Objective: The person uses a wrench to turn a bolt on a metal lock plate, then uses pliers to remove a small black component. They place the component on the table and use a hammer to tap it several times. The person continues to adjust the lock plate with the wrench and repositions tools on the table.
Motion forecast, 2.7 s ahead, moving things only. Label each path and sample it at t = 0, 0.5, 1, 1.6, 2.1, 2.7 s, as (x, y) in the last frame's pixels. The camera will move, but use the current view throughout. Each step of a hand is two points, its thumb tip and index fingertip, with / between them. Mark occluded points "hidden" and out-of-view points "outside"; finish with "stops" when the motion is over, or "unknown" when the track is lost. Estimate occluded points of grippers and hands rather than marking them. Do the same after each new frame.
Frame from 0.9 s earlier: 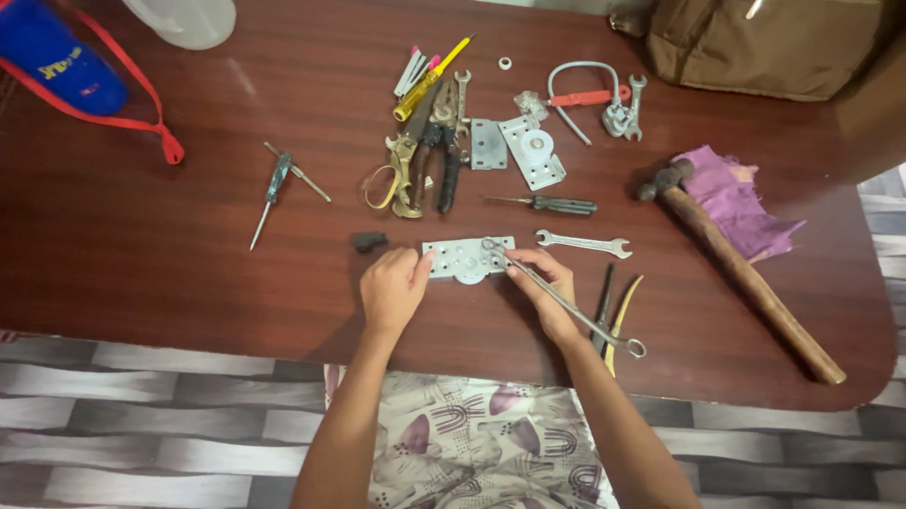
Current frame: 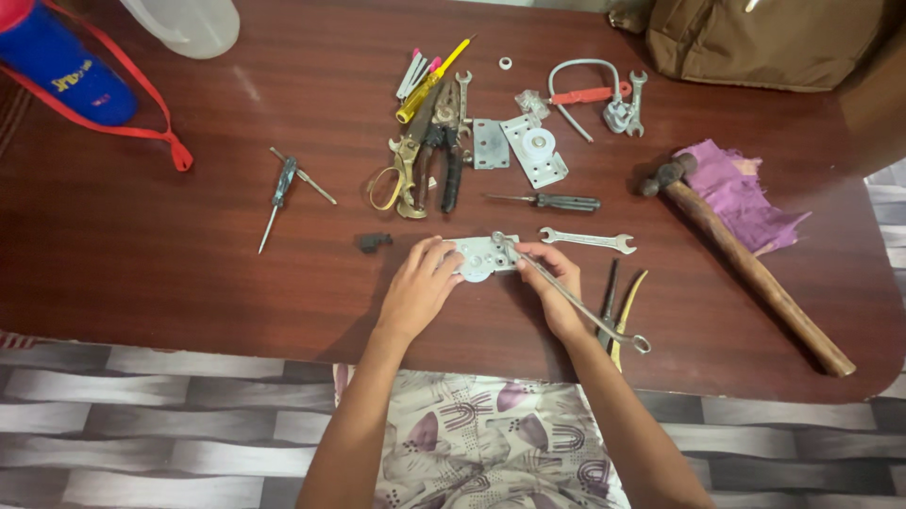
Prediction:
silver metal lock plate: (477, 257) (474, 269) (478, 260) (474, 257) (490, 263) (489, 276)
long silver ring wrench: (571, 297) (678, 180) (631, 188) (630, 197) stops
left hand: (460, 281)/(458, 261) (452, 263)/(447, 265) (455, 262)/(455, 260) (447, 263)/(446, 248) (464, 290)/(461, 268) (459, 306)/(461, 282)
right hand: (517, 263)/(513, 249) (614, 186)/(617, 213) (607, 190)/(627, 206) (652, 235)/(659, 218) (637, 280)/(651, 280) (626, 278)/(625, 266)

